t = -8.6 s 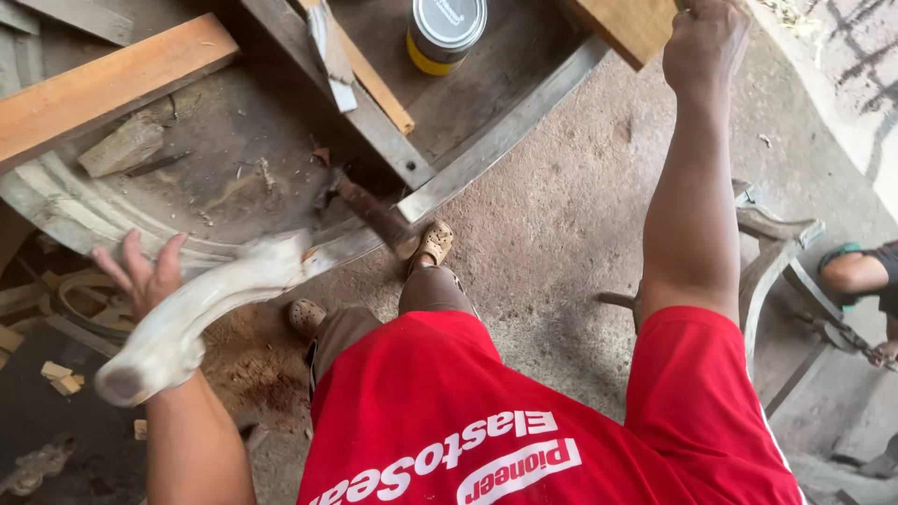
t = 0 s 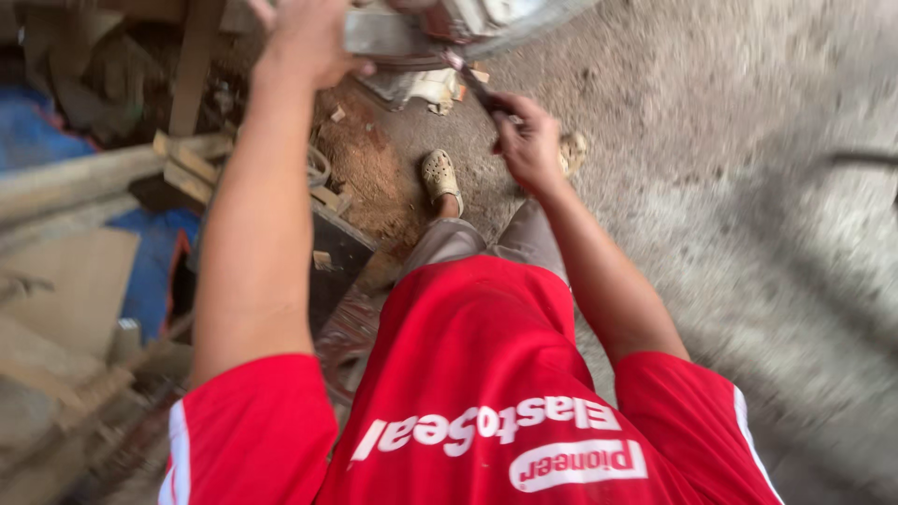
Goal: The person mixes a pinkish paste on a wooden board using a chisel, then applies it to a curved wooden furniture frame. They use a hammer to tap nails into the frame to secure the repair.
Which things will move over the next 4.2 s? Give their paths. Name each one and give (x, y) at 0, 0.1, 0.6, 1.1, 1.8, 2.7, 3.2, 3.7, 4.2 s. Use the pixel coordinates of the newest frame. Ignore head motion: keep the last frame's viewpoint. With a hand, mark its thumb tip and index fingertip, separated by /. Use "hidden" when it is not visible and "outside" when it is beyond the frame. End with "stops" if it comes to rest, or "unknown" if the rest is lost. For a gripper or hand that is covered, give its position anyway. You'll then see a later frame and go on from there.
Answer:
narrow metal putty blade: (478, 90) (463, 97) (435, 86) (449, 99) (463, 98) (456, 94) (461, 92) (432, 105) (460, 95)
right hand: (498, 116)/(490, 96) (475, 125)/(470, 105) (419, 133)/(427, 104) (453, 126)/(451, 107) (470, 135)/(466, 111) (476, 128)/(470, 111) (473, 131)/(471, 110) (457, 141)/(451, 120) (473, 129)/(472, 109)

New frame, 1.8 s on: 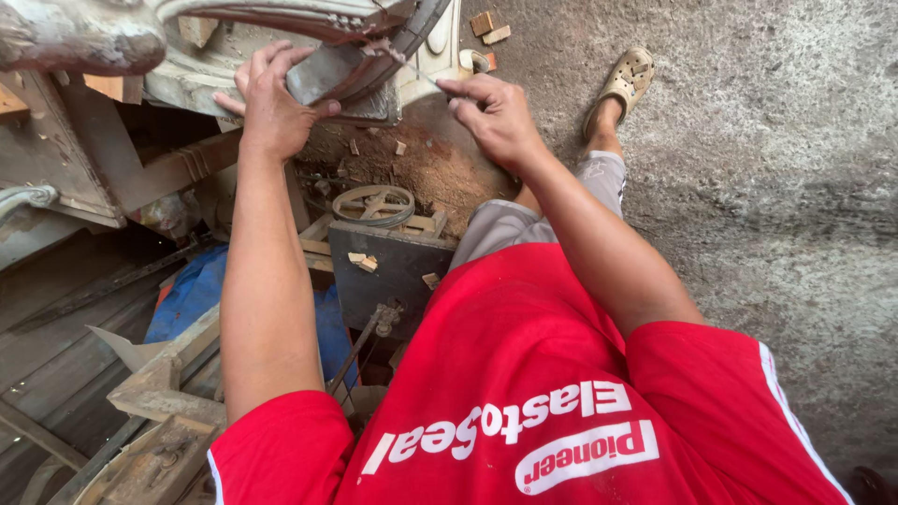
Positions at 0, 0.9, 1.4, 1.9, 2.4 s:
narrow metal putty blade: (425, 76) (419, 76) (425, 70) (385, 103) (412, 76)
right hand: (452, 106)/(436, 86) (456, 95)/(443, 83) (457, 99)/(445, 81) (428, 123)/(412, 105) (444, 100)/(432, 81)

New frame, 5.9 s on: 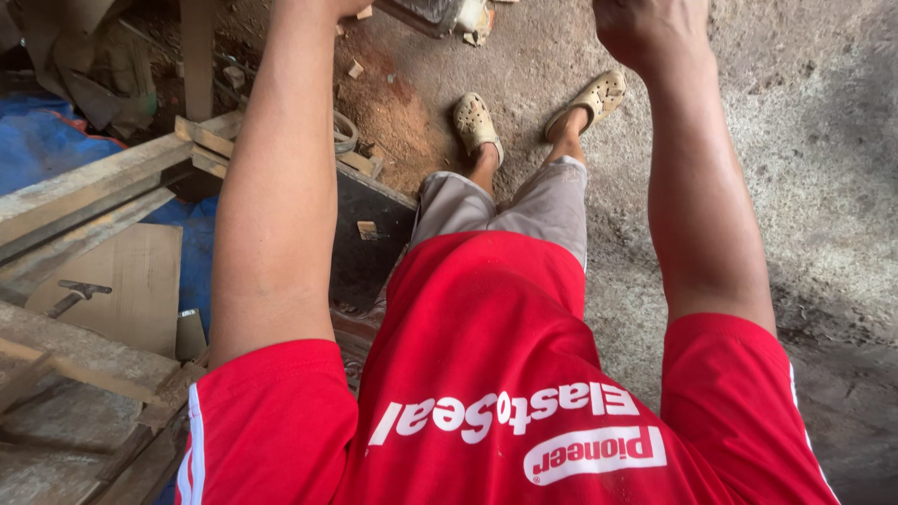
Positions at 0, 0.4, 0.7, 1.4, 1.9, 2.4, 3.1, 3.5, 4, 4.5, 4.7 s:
folded sandpaper: hidden hidden hidden outside outside outside outside (622, 3) outside outside outside

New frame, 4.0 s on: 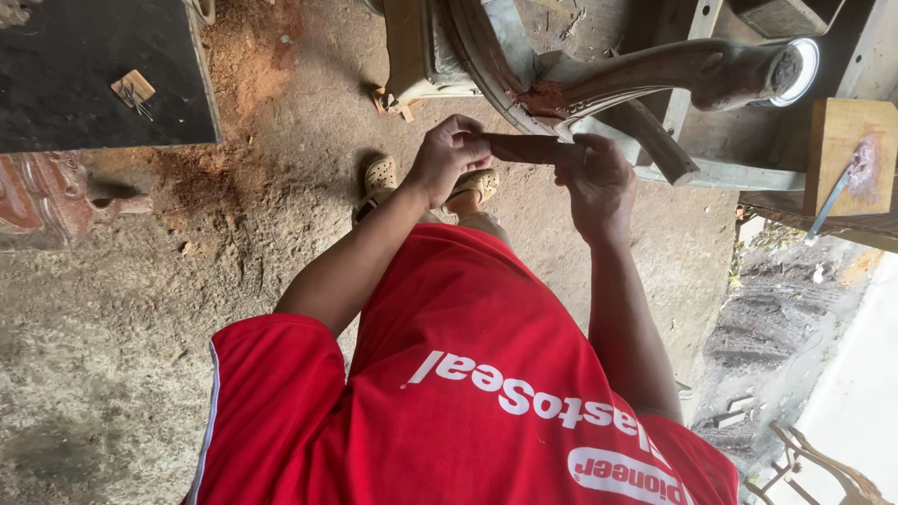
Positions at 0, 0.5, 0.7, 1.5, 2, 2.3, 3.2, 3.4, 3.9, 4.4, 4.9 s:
folded sandpaper: (530, 149) (535, 151) (555, 154) (695, 214) (661, 211) (610, 202) (548, 109) (556, 98) (564, 92) (571, 100) (577, 98)
left hand: (486, 145)/(484, 133) (529, 162)/(532, 119) (548, 191)/(551, 163) (734, 244)/(739, 222) (665, 227)/(667, 212) (597, 209)/(586, 173) (520, 116)/(517, 110) (529, 107)/(526, 99) (535, 104)/(527, 94) (540, 97)/(527, 92) (559, 96)/(529, 87)
right hand: (562, 161)/(574, 143) (527, 197)/(536, 183) (535, 200)/(537, 182) (744, 243)/(766, 216) (754, 228)/(770, 220) (682, 232)/(701, 227) (556, 138)/(554, 117) (547, 129)/(550, 118) (550, 117)/(554, 105) (579, 136)/(585, 119) (586, 129)/(601, 91)

